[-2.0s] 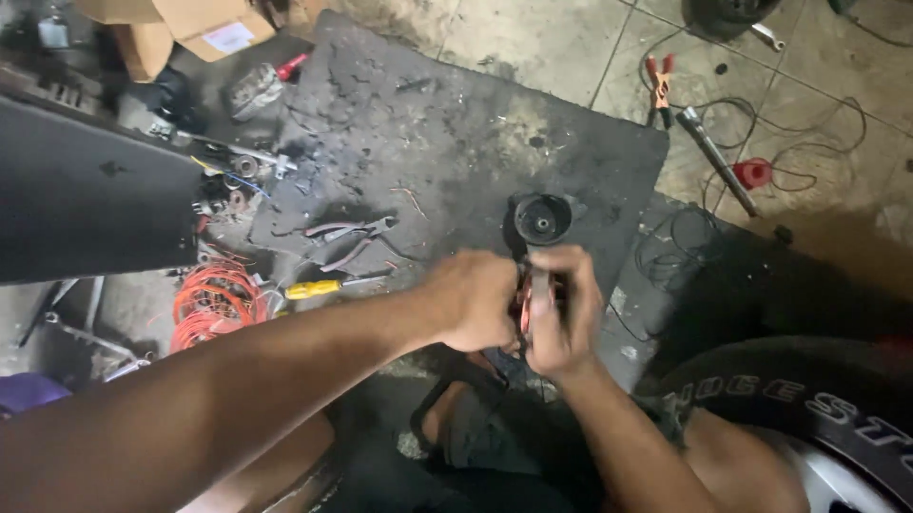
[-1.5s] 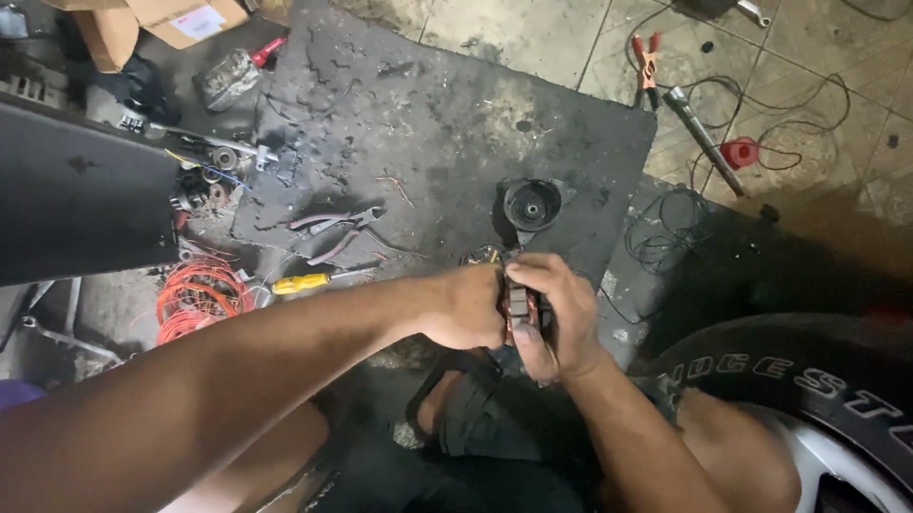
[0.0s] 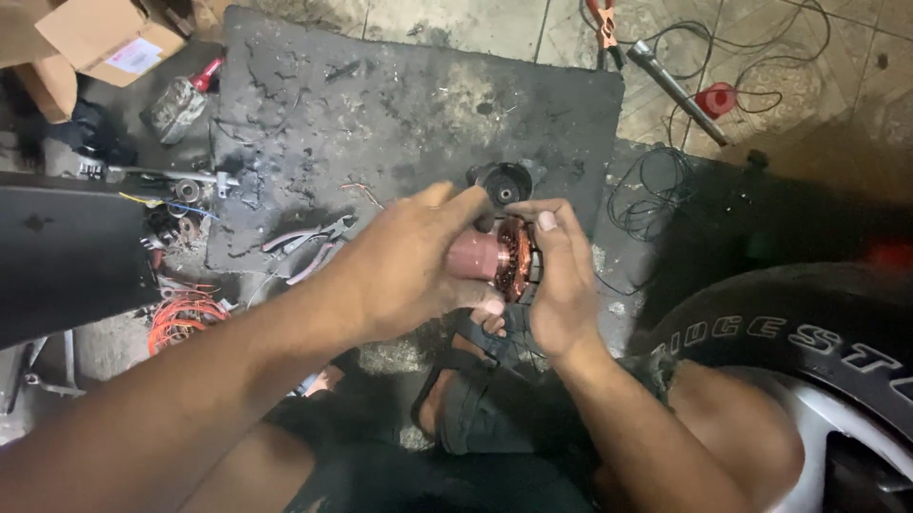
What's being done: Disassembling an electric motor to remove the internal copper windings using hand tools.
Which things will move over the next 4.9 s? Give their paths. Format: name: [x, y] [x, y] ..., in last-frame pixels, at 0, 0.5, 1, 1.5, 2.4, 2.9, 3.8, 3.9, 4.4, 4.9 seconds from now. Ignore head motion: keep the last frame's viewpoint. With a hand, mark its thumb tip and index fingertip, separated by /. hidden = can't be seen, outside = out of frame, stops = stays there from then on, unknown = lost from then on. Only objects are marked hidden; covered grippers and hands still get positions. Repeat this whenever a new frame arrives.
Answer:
copper-wound motor armature: [518, 261] [541, 243] [501, 237] [496, 260] [477, 274] [484, 272] [473, 276] [482, 300] [482, 246] [516, 251]
piece of reddish sandpaper: [475, 256] [504, 216] hidden hidden hidden hidden hidden hidden hidden [454, 243]
left hand: [484, 303]/[482, 215] [515, 254]/[519, 217] [459, 245]/[455, 225] [460, 262]/[449, 262] [454, 294]/[435, 299] [443, 290]/[431, 283] [443, 277]/[429, 268] [455, 323]/[437, 306] [448, 222]/[440, 241] [457, 276]/[447, 240]
right hand: [544, 220]/[503, 212] [574, 179]/[500, 218] [522, 201]/[490, 201] [508, 215]/[496, 222] [461, 292]/[465, 234] [490, 277]/[481, 230] [489, 248]/[477, 233] [472, 302]/[480, 252] [499, 218]/[479, 211] [530, 266]/[528, 212]

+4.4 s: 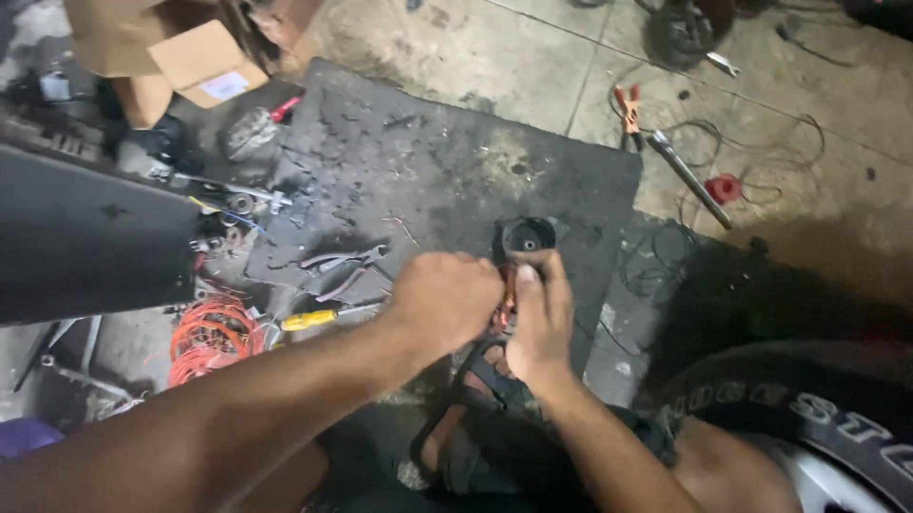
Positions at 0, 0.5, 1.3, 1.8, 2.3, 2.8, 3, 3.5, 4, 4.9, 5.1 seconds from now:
copper-wound motor armature: [509, 299] [544, 303] [560, 284] [553, 291] [531, 295] [518, 299] [520, 299] [522, 313] [523, 313] [483, 327] [490, 347]
piece of reddish sandpaper: hidden [487, 294] [538, 256] [535, 287] hidden hidden hidden hidden hidden hidden hidden
left hand: [480, 276]/[471, 293] [489, 323]/[480, 291] [494, 316]/[540, 292] [526, 309]/[550, 261] [487, 313]/[501, 275] [485, 317]/[466, 321] [483, 302]/[465, 318] [494, 326]/[468, 320] [472, 323]/[454, 321] [452, 304]/[438, 321] [470, 396]/[470, 375]
right hand: [526, 275]/[507, 268] [558, 316]/[554, 270] [590, 261]/[561, 252] [580, 268]/[558, 248] [535, 286]/[532, 258] [510, 300]/[517, 263] [519, 292]/[521, 262] [516, 320]/[524, 269] [543, 349]/[531, 259] [496, 282]/[485, 299] [465, 377]/[484, 303]

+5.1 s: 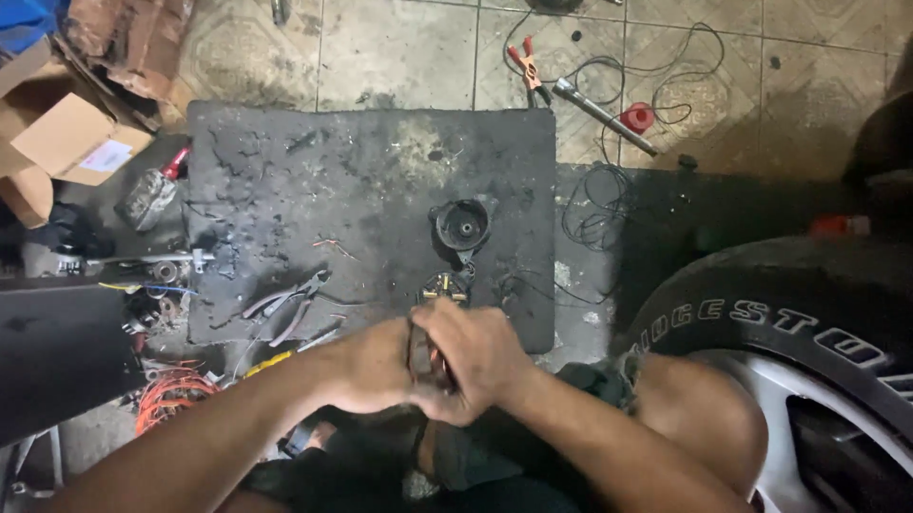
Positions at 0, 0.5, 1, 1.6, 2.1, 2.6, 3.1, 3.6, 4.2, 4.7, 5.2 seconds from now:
copper-wound motor armature: [427, 356] [432, 342] [433, 347] [431, 342] [437, 345] [425, 356] [427, 377] [426, 384] [450, 352] [483, 376] [471, 340]
left hand: [426, 406]/[425, 385] [409, 337]/[398, 346] [407, 318]/[403, 319] [402, 328]/[395, 346] [403, 343]/[399, 336] [403, 388]/[405, 374] [432, 414]/[420, 418] [431, 426]/[425, 427] [441, 382]/[430, 367] [406, 380]/[386, 339] [404, 376]/[429, 294]
right hand: [406, 392]/[414, 313] [435, 307]/[433, 313] [429, 304]/[426, 315] [434, 299]/[432, 319] [445, 305]/[430, 323] [414, 348]/[414, 331] [415, 426]/[408, 347] [408, 398]/[402, 354] [426, 355]/[435, 320] [478, 404]/[472, 329] [493, 315]/[456, 303]

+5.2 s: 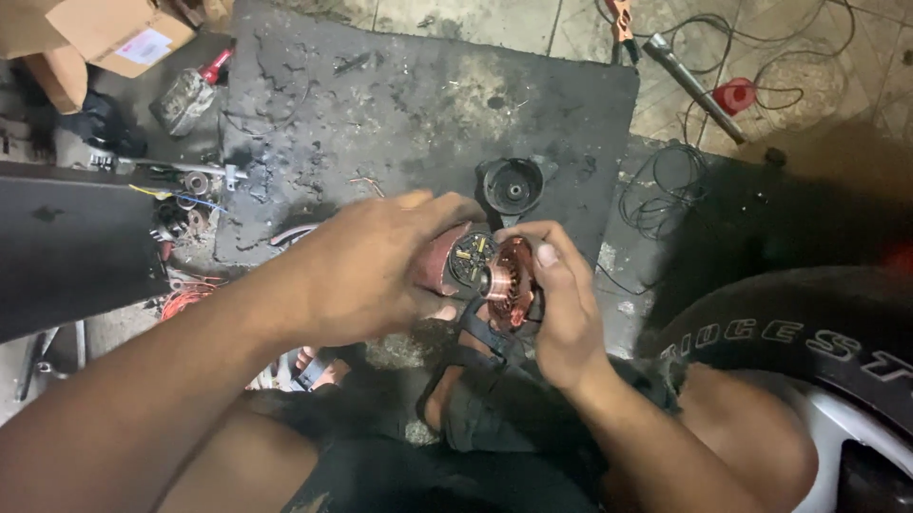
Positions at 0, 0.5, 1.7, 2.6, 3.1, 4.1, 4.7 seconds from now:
copper-wound motor armature: [514, 282] [500, 278] [483, 282] [480, 271] [482, 303] [469, 282] [480, 286]
left hand: [435, 311]/[475, 223] [441, 321]/[482, 222] [447, 289]/[437, 288] [444, 296]/[437, 280] [462, 340]/[460, 330] [433, 273]/[417, 281] [446, 257]/[432, 261]
right hand: [544, 257]/[500, 238] [542, 226]/[480, 229] [490, 253]/[467, 238] [460, 282]/[473, 229] [473, 339]/[477, 262] [479, 244]/[468, 251] [495, 236]/[487, 245]

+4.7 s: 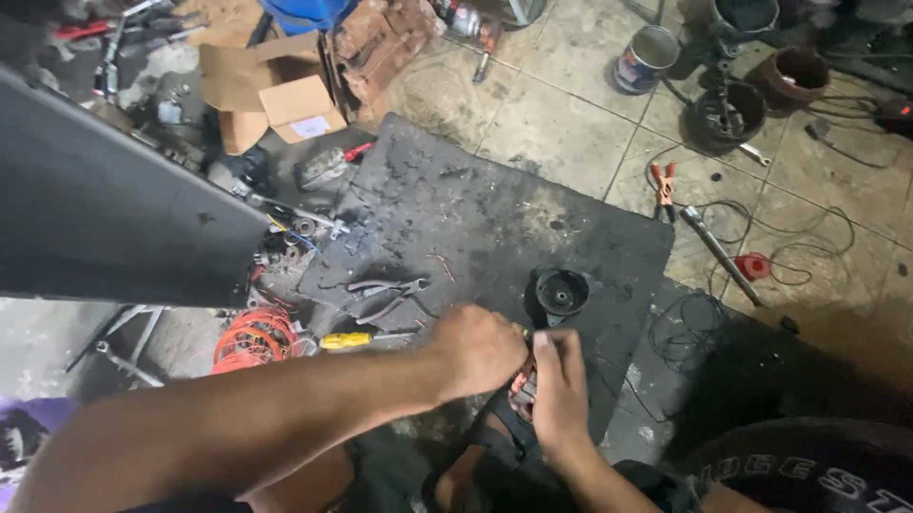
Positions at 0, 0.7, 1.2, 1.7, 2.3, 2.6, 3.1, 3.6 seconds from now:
copper-wound motor armature: [525, 380] [526, 384] [518, 375] [588, 403] [571, 353] [571, 349] [566, 352] [565, 360]
piece of reddish sandpaper: hidden hidden hidden [485, 380] [481, 386] [494, 365] [514, 338] [509, 373]
left hand: [502, 348]/[488, 349] [479, 394]/[486, 392] [497, 349]/[485, 348] [482, 386]/[469, 356] [484, 399]/[503, 341] [517, 437]/[535, 333] [510, 372]/[525, 305] [507, 393]/[546, 349]
right hand: [545, 340]/[536, 346] [522, 382]/[532, 354] [534, 347]/[527, 340] [594, 400]/[596, 363] [632, 312]/[550, 324] [632, 307]/[545, 330] [612, 327]/[554, 327] [585, 347]/[563, 319]

